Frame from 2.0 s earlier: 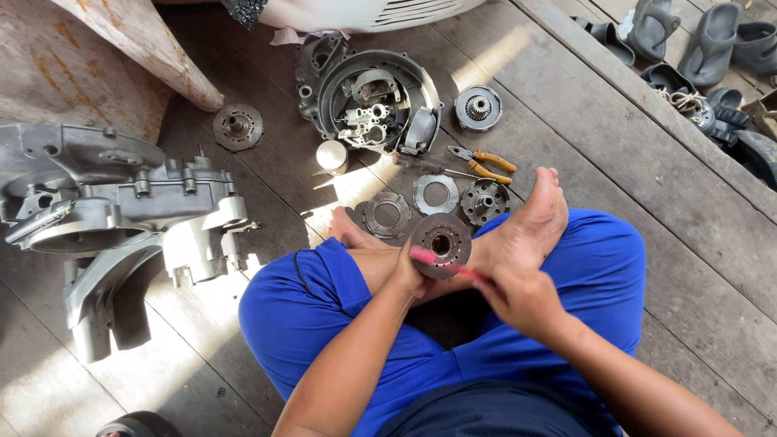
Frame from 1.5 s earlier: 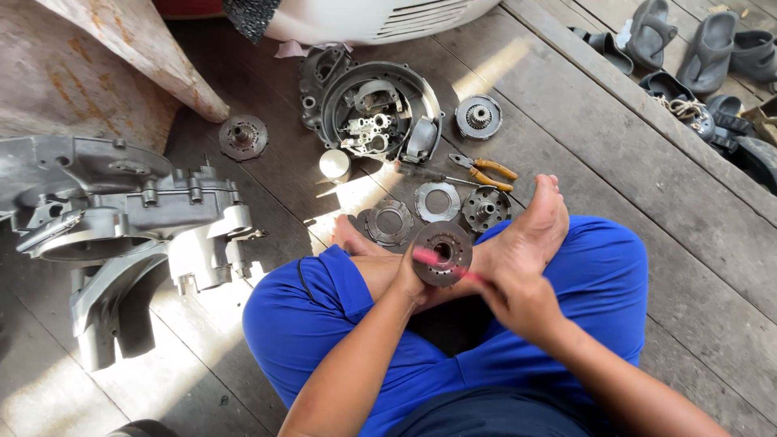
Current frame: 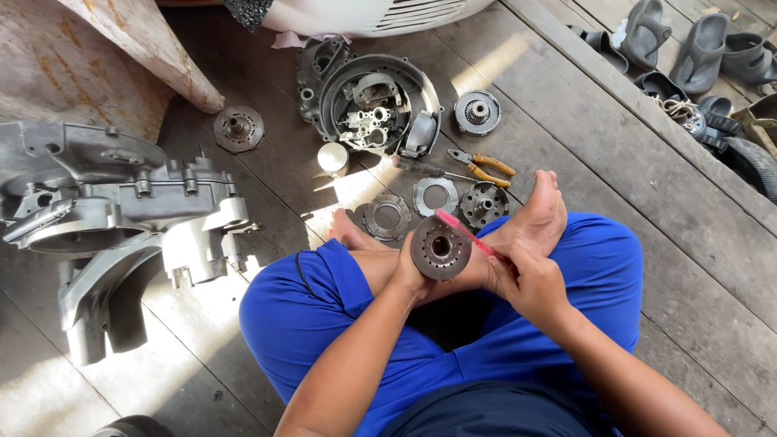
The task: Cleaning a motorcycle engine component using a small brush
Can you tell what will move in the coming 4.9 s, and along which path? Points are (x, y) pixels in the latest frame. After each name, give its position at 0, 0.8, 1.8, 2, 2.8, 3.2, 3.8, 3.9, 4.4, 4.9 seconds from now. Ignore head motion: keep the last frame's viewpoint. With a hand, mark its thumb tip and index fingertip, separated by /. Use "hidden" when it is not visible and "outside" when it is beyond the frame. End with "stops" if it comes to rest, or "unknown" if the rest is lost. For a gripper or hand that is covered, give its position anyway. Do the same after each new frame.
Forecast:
round metal clutch gear: (441, 246) (442, 253) (445, 252) (439, 249) (428, 232) (436, 239) (440, 238) (438, 239) (446, 233) (438, 235)
pink toothbrush: (474, 240) (467, 269) (455, 270) (479, 240) (481, 260) (458, 242) (458, 256) (467, 236) (465, 244) (467, 246)
left hand: (430, 220)/(441, 232) (440, 225)/(450, 237) (432, 228)/(449, 247) (420, 226)/(443, 240) (408, 220)/(427, 224) (415, 222)/(435, 232) (419, 219)/(429, 231) (421, 218)/(431, 231) (432, 241)/(436, 213) (421, 220)/(430, 218)
right hand: (478, 267)/(482, 259) (480, 276)/(483, 270) (480, 277)/(487, 275) (502, 265)/(505, 261) (502, 284)/(504, 280) (470, 262)/(473, 255) (483, 274)/(486, 271) (485, 258)/(488, 252) (485, 265)/(489, 261) (490, 268)/(493, 265)

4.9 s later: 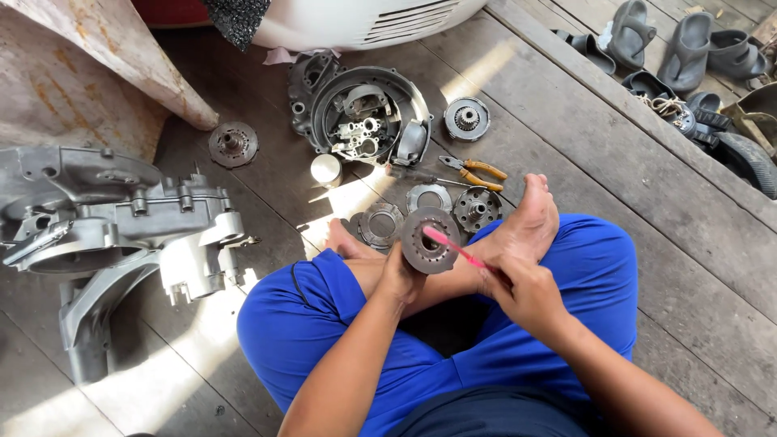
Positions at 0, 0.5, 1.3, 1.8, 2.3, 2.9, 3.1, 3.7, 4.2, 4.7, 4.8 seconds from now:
round metal clutch gear: (431, 240) (442, 234) (446, 236) (448, 239) (441, 241) (443, 237) (443, 238) (439, 241) stops
pink toothbrush: (460, 250) (466, 239) (470, 250) (472, 244) (479, 237) (469, 250) (459, 257) (470, 230) (470, 245) (463, 272) (474, 241)
left hand: (413, 227)/(422, 224) (427, 251)/(424, 217) (429, 247)/(429, 220) (426, 251)/(432, 222) (422, 250)/(429, 218) (424, 249)/(429, 218) (423, 250)/(429, 220) (421, 247)/(431, 223) (419, 244)/(430, 227) stops
right hand: (484, 272)/(486, 268) (485, 263)/(487, 258) (491, 274)/(492, 269) (491, 270)/(492, 265) (501, 263)/(502, 257) (487, 271)/(489, 262) (484, 272)/(484, 264) (485, 263)/(486, 252) (497, 262)/(495, 256) (498, 274)/(494, 265) (502, 274)/(496, 263)

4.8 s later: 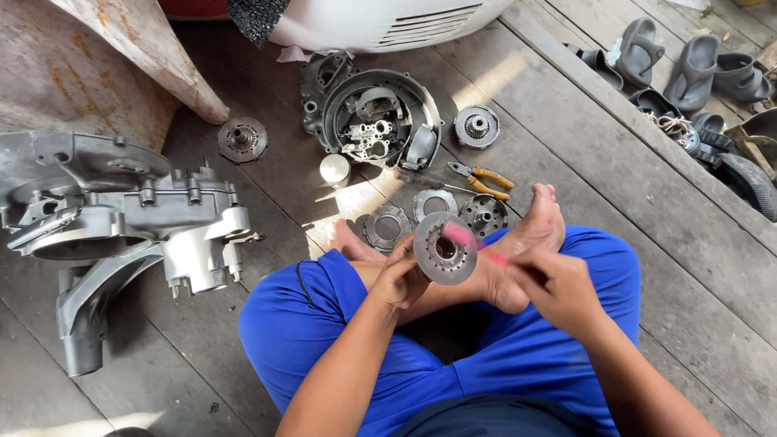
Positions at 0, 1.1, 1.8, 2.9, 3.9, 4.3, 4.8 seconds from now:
pink toothbrush: (482, 249) (499, 245) (499, 261) (496, 280) (485, 287) (497, 255) (486, 285)
left hand: (425, 246)/(437, 234) (424, 245)/(432, 238) (427, 244)/(435, 238) (425, 245)/(433, 239) (419, 241)/(426, 245) (401, 242)/(410, 246) (422, 238)/(434, 244)
right hand: (509, 283)/(504, 272) (527, 282)/(522, 275) (529, 283)/(526, 280) (528, 286)/(526, 280) (513, 299)/(511, 292) (521, 284)/(517, 275) (519, 284)/(514, 278)

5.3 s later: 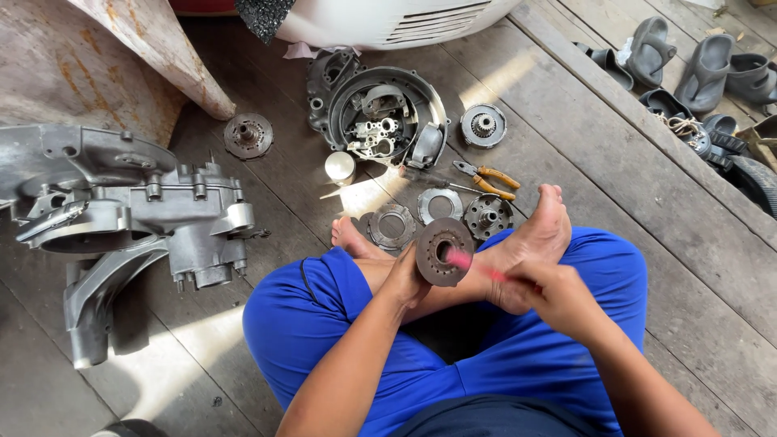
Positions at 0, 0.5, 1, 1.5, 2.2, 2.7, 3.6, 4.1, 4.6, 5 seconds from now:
pink toothbrush: (483, 269) (482, 257) (477, 252) (466, 272) (492, 246) (478, 247) (476, 242) (462, 275) (459, 285) (460, 270)
left hand: (430, 228)/(442, 235) (435, 237)/(444, 232) (437, 249)/(449, 223) (439, 247)/(451, 230) (443, 249)/(457, 244) (435, 246)/(450, 247) (437, 248)/(456, 257) (435, 245)/(452, 253) (431, 244)/(447, 251) (426, 243)/(441, 248)
right hand: (512, 286)/(508, 280) (499, 286)/(496, 275) (494, 276)/(492, 266) (486, 282)/(487, 272) (495, 276)/(493, 268) (490, 277)/(491, 265) (491, 273)/(490, 259) (481, 288)/(480, 275) (481, 295)/(480, 282) (480, 287)/(478, 277)

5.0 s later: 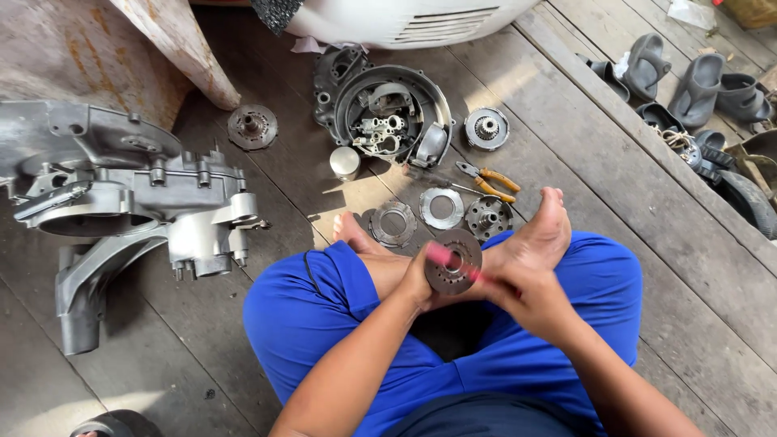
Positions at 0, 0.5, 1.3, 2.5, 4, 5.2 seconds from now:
round metal clutch gear: (453, 261) (454, 265) (431, 247) (426, 241) (428, 241) (480, 258)
pink toothbrush: (464, 268) (463, 280) (479, 273) (472, 244) (500, 263) (499, 280)
left hand: (429, 241)/(443, 247) (425, 241)/(438, 246) (408, 235)/(419, 238) (405, 230)/(414, 230) (406, 229)/(418, 235) (485, 270)/(474, 236)
right hand: (483, 285)/(481, 276) (480, 287)/(479, 274) (503, 296)/(501, 286) (487, 267)/(488, 261) (506, 283)/(509, 273) (500, 278)/(493, 287)

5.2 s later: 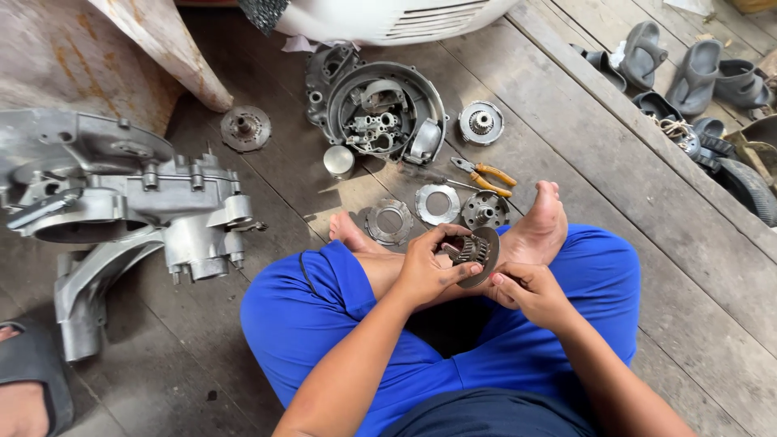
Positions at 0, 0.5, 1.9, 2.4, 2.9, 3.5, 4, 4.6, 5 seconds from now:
round metal clutch gear: (475, 255) (443, 226) (426, 230) (424, 240) (424, 248) (432, 238) (423, 236) (431, 241) (434, 241)
pink toothbrush: (495, 277) (469, 246) (457, 255) (462, 265) (471, 276) (467, 260) (464, 272) (465, 266) (474, 266)
left hand: (480, 268)/(469, 233) (440, 229)/(432, 207) (420, 226)/(428, 209) (415, 237)/(422, 219) (412, 240)/(424, 224) (419, 233)/(432, 221) (406, 222)/(421, 210) (419, 227)/(426, 225) (435, 231)/(431, 227)
right hand: (496, 274)/(489, 284) (478, 251)/(469, 259) (481, 276)/(465, 267) (480, 284)/(466, 282) (489, 288)/(475, 293) (486, 278)/(477, 279) (481, 294)/(477, 280) (484, 285)/(481, 278) (487, 280)/(484, 273)

